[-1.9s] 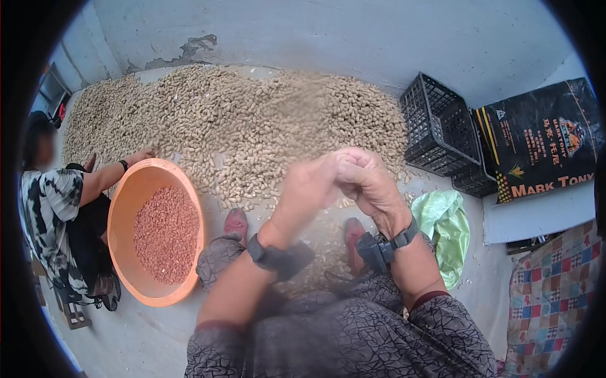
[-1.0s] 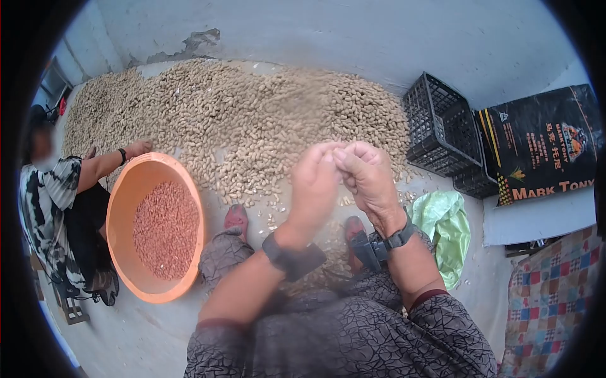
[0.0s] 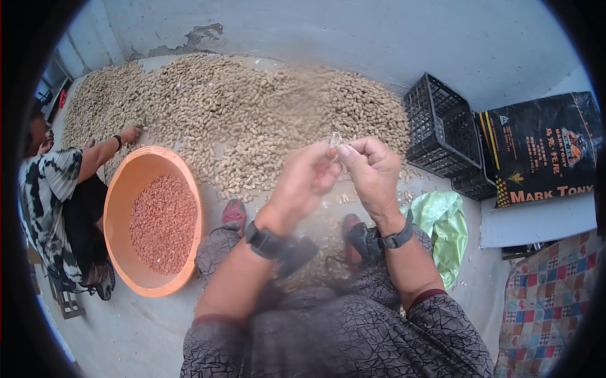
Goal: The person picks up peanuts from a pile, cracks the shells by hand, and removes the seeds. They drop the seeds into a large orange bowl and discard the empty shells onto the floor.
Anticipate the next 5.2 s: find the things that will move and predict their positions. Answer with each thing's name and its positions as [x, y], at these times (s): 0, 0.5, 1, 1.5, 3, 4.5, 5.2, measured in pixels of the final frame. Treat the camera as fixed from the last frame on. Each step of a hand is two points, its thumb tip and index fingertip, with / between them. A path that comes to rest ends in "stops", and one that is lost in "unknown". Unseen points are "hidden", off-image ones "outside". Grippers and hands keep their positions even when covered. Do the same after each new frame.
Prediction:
peanut pod: hidden hidden [363, 169] [343, 154] hidden hidden [360, 149]
left hand: [320, 142]/[334, 154] [328, 146]/[336, 148] [325, 133]/[336, 142] [339, 148]/[341, 154] [339, 148]/[352, 146] [355, 151]/[367, 148] [349, 159]/[362, 145]
right hand: [343, 151]/[341, 150] [338, 151]/[337, 146] [367, 130]/[344, 163] [353, 137]/[340, 154] [341, 146]/[324, 148] [351, 148]/[334, 150] [353, 145]/[339, 149]

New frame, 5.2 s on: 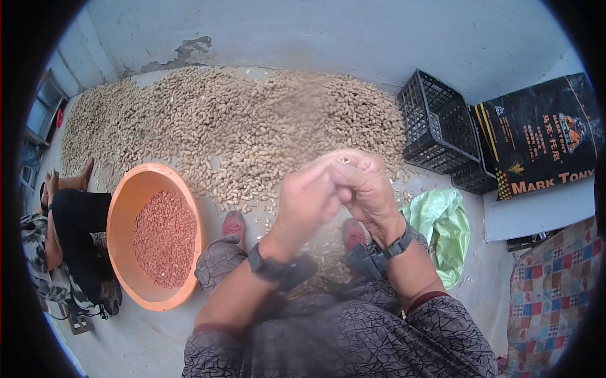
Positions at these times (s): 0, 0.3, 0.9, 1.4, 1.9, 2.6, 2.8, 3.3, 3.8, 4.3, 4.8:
peanut pod: [343, 162] [328, 152] [319, 161] [317, 166] [334, 166] [323, 171] [320, 172] [311, 176] [317, 174] [339, 189] hidden
left hand: [333, 173]/[346, 156] [318, 155]/[335, 152] [311, 162]/[325, 158] [312, 159]/[318, 153] [318, 151]/[333, 153] [316, 155]/[332, 164] [315, 151]/[330, 165] [307, 153]/[323, 162] [310, 153]/[322, 172] [273, 152]/[285, 160] [208, 147]/[220, 149]
right hand: [334, 160]/[322, 164] [327, 151]/[323, 163] [324, 162]/[321, 172] [328, 162]/[321, 165] [337, 156]/[330, 162] [331, 174]/[328, 169] [324, 183]/[322, 178] [320, 185]/[317, 167] [327, 176]/[329, 175] [346, 187]/[345, 195] [312, 200]/[312, 204]

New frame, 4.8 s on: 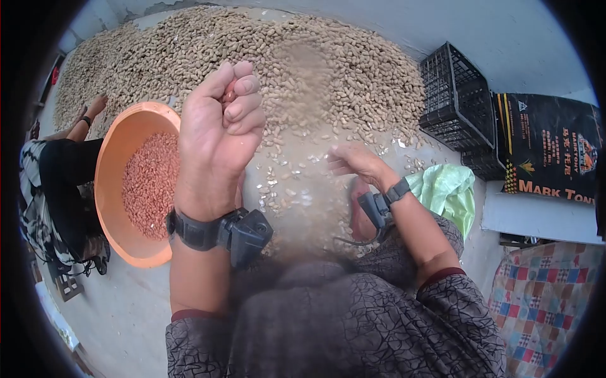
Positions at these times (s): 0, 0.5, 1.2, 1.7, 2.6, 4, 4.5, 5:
handful of red peanut seeds: [229, 94] [204, 95] [204, 102] [205, 104] hidden hidden hidden hidden
handful of peanut pods: hidden hidden [288, 117] [294, 107] [374, 122] hidden hidden hidden
peanut pod: hidden hidden hidden hidden [364, 95] [386, 99] [401, 116] hidden
left hand: [226, 64]/[243, 66] [193, 79]/[215, 70] [191, 93]/[209, 87] [198, 83]/[214, 80] [111, 119]/[113, 120] [393, 108]/[399, 88] [416, 138]/[424, 109] [400, 129]/[410, 111]
right hand: [332, 150]/[329, 155] [310, 126]/[299, 135] [292, 106]/[285, 108] [293, 92]/[284, 94] [379, 79]/[356, 102] [409, 97]/[381, 89] [394, 116]/[372, 112] [391, 113]/[371, 116]

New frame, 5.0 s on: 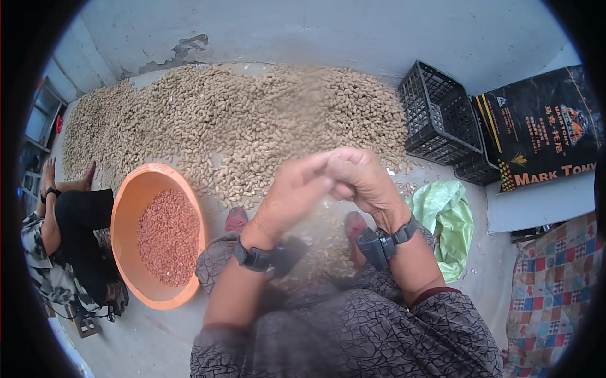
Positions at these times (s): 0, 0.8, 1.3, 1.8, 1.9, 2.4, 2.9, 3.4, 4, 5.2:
peanut pod: hidden hidden [337, 163] hidden hidden hidden [341, 165] [325, 163] hidden [324, 162]
left hand: [340, 175]/[351, 156] [343, 180]/[356, 165] [338, 189]/[354, 162] [341, 190]/[361, 165] [349, 191]/[364, 169] [338, 169]/[354, 164] [337, 184]/[356, 158] [319, 162]/[335, 161] [309, 157]/[321, 157] [313, 161]/[323, 165]
right hand: [330, 165]/[319, 169] [330, 166]/[323, 174] [333, 163]/[314, 176] [339, 169]/[317, 175] [337, 169]/[318, 174] [336, 158]/[322, 169] [332, 177]/[321, 176] [316, 181]/[313, 181] [325, 162]/[322, 170] [322, 173]/[332, 169]

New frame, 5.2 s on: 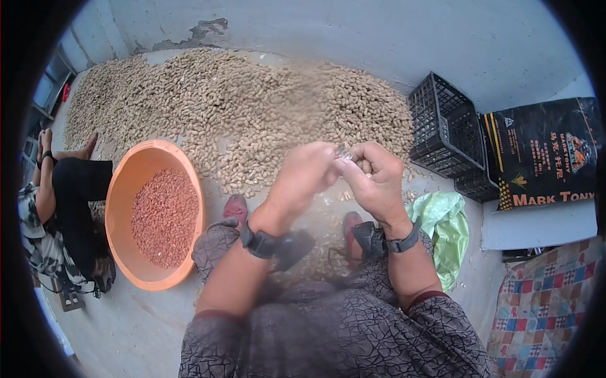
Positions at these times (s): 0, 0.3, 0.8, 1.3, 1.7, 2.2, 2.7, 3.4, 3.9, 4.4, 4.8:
handful of peanut pods: [364, 166] [366, 170] [370, 175] [356, 178] [363, 175] [363, 182] [364, 190] [364, 191] hidden hidden hidden
peanut pod: hidden hidden hidden hidden [341, 149] [347, 152] [352, 157] [354, 157] [355, 157] [360, 161] hidden
left hand: [331, 152]/[341, 157] [320, 145]/[332, 146] [333, 156]/[345, 150] [347, 167]/[352, 163] [335, 139]/[345, 148] [337, 147]/[349, 153] [356, 156]/[370, 152] [363, 161]/[374, 161] [350, 154]/[363, 153] [361, 167]/[376, 163] [344, 149]/[361, 160]
right hand: [340, 165]/[350, 162] [354, 151]/[354, 156] [359, 149]/[346, 150] [352, 154]/[338, 155] [360, 144]/[345, 149] [341, 156]/[332, 149] [349, 161]/[333, 152] [354, 159]/[341, 159] [349, 159]/[339, 164] [351, 160]/[341, 168] [353, 146]/[340, 166]

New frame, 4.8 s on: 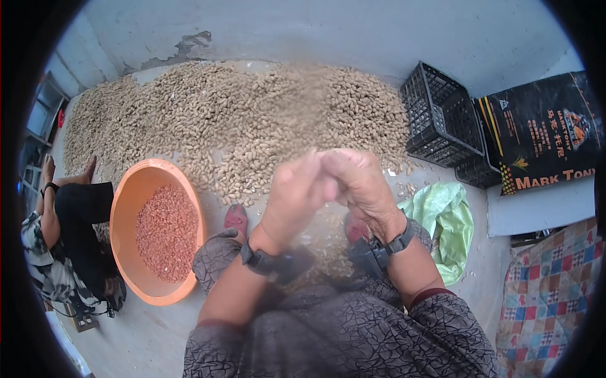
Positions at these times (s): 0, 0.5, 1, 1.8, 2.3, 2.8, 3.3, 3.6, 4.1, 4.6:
handful of peanut pods: hidden hidden [355, 198] hidden hidden hidden hidden [339, 178] [350, 177] [342, 187]
left hand: [321, 157]/[342, 165] [316, 158]/[334, 150] [334, 163]/[351, 164] [307, 147]/[324, 148] [311, 153]/[328, 155] [300, 155]/[317, 156] [308, 167]/[312, 158] [306, 149]/[323, 164] [306, 162]/[315, 150] [328, 173]/[334, 171]
right hand: [330, 153]/[320, 174] [322, 162]/[316, 160] [333, 166]/[326, 169] [324, 155]/[325, 164] [326, 157]/[324, 164] [318, 158]/[317, 167] [323, 158]/[319, 165] [313, 175]/[317, 176] [342, 143]/[333, 166] [331, 149]/[321, 167]

